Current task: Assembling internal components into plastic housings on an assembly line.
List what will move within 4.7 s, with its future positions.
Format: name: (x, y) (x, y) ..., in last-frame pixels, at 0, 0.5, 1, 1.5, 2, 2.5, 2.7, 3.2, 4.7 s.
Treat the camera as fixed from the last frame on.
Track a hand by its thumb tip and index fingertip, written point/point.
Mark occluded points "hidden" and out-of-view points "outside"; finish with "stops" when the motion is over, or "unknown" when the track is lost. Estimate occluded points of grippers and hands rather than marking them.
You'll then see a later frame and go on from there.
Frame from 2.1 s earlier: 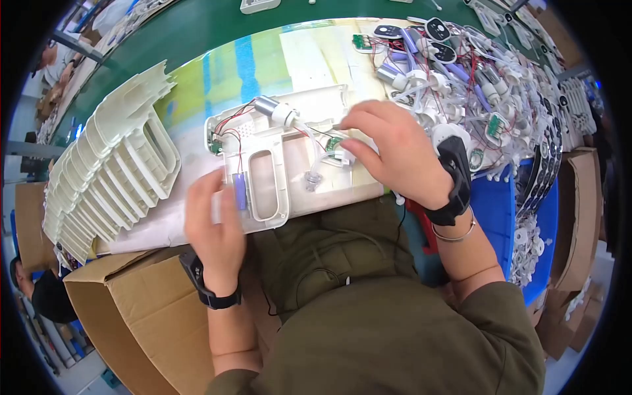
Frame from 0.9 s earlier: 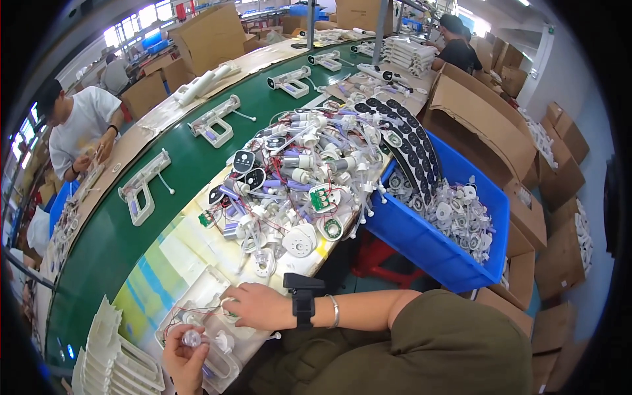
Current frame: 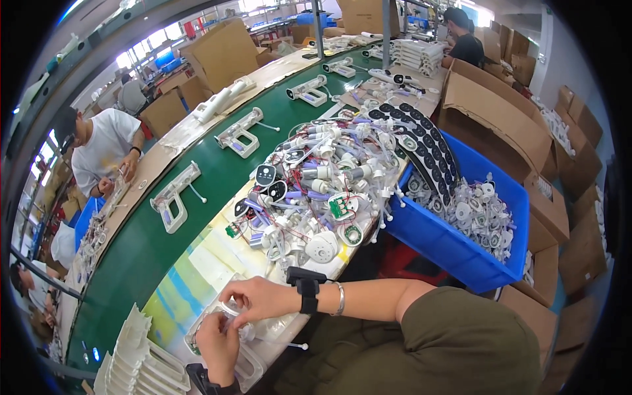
wired motor, battery and tube assembly: (225, 314) (219, 309) (227, 322) (231, 321) (224, 323) (224, 325) (226, 325) (218, 327) (225, 326)
left hand: (233, 323)/(225, 320) (216, 311)/(197, 297) (239, 340)/(206, 323) (241, 340)/(207, 322) (240, 339)/(208, 322) (242, 338)/(209, 323) (243, 339)/(209, 324) (233, 337)/(201, 323) (229, 334)/(204, 318)
right hand: (238, 327)/(224, 300) (237, 281)/(238, 265) (242, 281)/(257, 271) (253, 286)/(264, 276) (256, 312)/(243, 306) (257, 312)/(242, 311) (265, 317)/(245, 313) (267, 313)/(243, 312) (251, 320)/(244, 316)

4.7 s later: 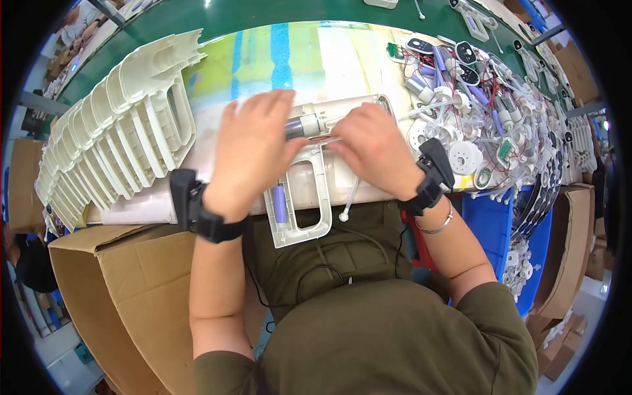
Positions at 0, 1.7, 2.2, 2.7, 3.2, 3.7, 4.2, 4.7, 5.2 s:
white plastic gun-shaped housing: (304, 158) (276, 8) (292, 4) outside stops
wired motor, battery and tube assembly: (308, 124) outside outside outside stops
white plastic gun-shaped housing: hidden hidden hidden (177, 58) (164, 83) (274, 95) (282, 117) stops
wired motor, battery and tube assembly: hidden hidden (470, 56) (470, 56) (470, 56) (470, 56) (487, 67) (481, 55) (603, 203)
left hand: (297, 136)/(288, 96) outside outside outside (163, 61)/(163, 59) (279, 69)/(281, 47) (415, 54)/(415, 44) (346, 35)/(350, 24) unknown
right hand: (338, 144)/(338, 133) (351, 172)/(351, 157) (368, 176)/(376, 162) (371, 170)/(377, 159) (402, 179)/(404, 171) (434, 171)/(442, 162) (473, 52)/(469, 34) (512, 55)/(511, 44) unknown

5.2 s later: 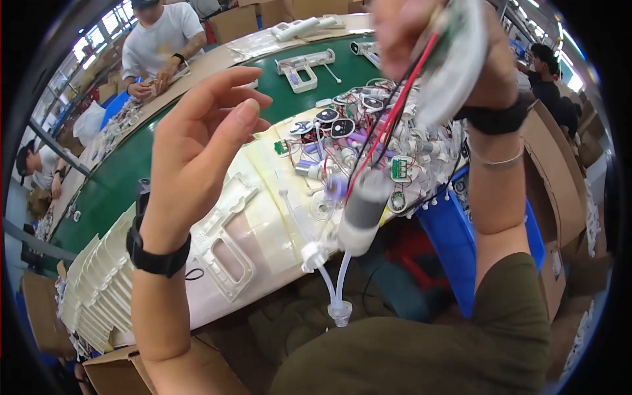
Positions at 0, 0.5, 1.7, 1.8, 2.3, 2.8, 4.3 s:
wired motor, battery and tube assembly: (363, 209) (301, 258) (256, 262) (256, 257) (229, 265) (236, 275) (233, 198)
left hand: (254, 118)/(255, 77) (231, 212)/(224, 123) (164, 190)/(167, 180) (164, 193)/(167, 183) (165, 186)/(163, 178) (153, 198)/(152, 189) (175, 214)/(179, 212)
right hand: (439, 40)/(391, 14) (280, 242)/(247, 223) (258, 243)/(254, 251) (260, 239)/(254, 240) (259, 225)/(255, 217) (272, 246)/(274, 239) (231, 218)/(232, 202)

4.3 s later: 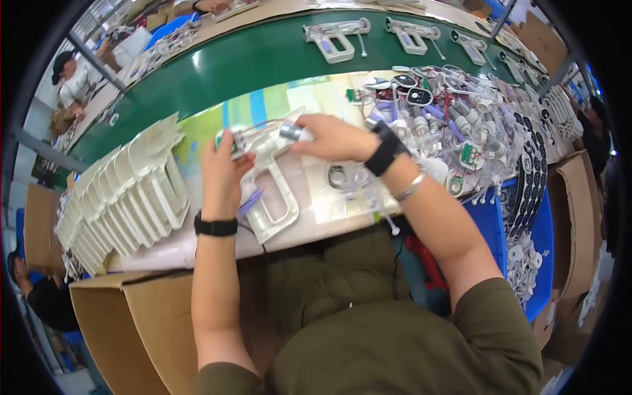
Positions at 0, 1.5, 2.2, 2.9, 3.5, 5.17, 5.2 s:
wired motor, battery and tube assembly: (294, 132) (253, 160) (262, 158) (265, 160) (268, 162) (293, 177) (294, 177)
left hand: (224, 133)/(227, 134) (209, 155)/(204, 152) (225, 167)/(213, 157) (230, 175)/(221, 156) (233, 176)/(223, 156) (241, 187)/(228, 168) (242, 187)/(229, 168)
right hand: (290, 152)/(292, 136) (279, 169)/(275, 154) (287, 177)/(283, 158) (289, 179)/(285, 159) (291, 179)/(286, 159) (304, 189)/(307, 172) (303, 190)/(307, 173)

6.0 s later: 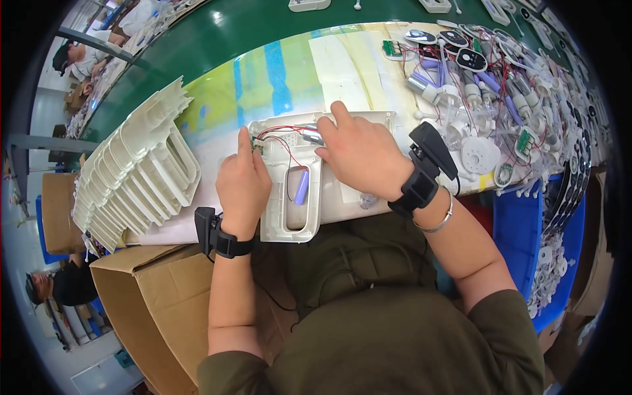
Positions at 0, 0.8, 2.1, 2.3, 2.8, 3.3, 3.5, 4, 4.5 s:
wired motor, battery and tube assembly: (316, 138) (311, 123) (267, 151) (267, 134) (274, 140) (271, 139) (272, 132) (318, 116) (337, 141)
left hand: (256, 155)/(245, 129) (289, 182)/(289, 156) (255, 178)/(249, 160) (261, 169)/(253, 156) (281, 195)/(277, 180) (281, 195)/(281, 168) (284, 188)/(284, 159) (266, 179)/(264, 159) (344, 168)/(339, 124)
right hand: (325, 154)/(333, 133) (319, 134)/(327, 117) (268, 154)/(271, 152) (286, 133)/(279, 133) (296, 145)/(299, 147) (294, 149)/(294, 150) (292, 145)/(293, 142) (399, 138)/(394, 120) (362, 167)/(365, 162)

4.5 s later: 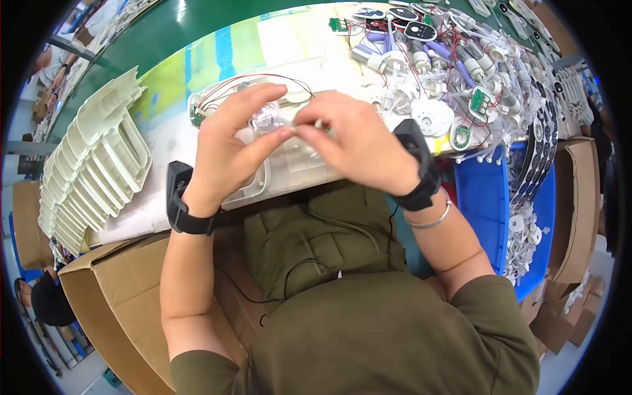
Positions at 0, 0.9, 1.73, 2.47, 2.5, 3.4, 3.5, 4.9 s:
white plastic gun-shaped housing: (252, 123) (252, 123) (272, 127) (280, 152) (280, 151) (298, 143) (297, 142) (282, 137)
wired motor, battery and tube assembly: (276, 107) (223, 112) (269, 93) (265, 112) (265, 111) (266, 108) (266, 107) (260, 109)
left hand: (285, 134)/(278, 89) (298, 121)/(297, 113) (258, 114)/(242, 82) (262, 142)/(237, 101) (262, 142)/(236, 102) (269, 142)/(243, 102) (268, 144)/(242, 103) (259, 133)/(242, 93)
right hand: (303, 130)/(307, 127) (342, 123)/(333, 82) (335, 65)/(356, 72) (324, 84)/(345, 82) (324, 84)/(345, 82) (335, 61)/(354, 58) (336, 60)/(356, 57) (307, 106)/(304, 91)

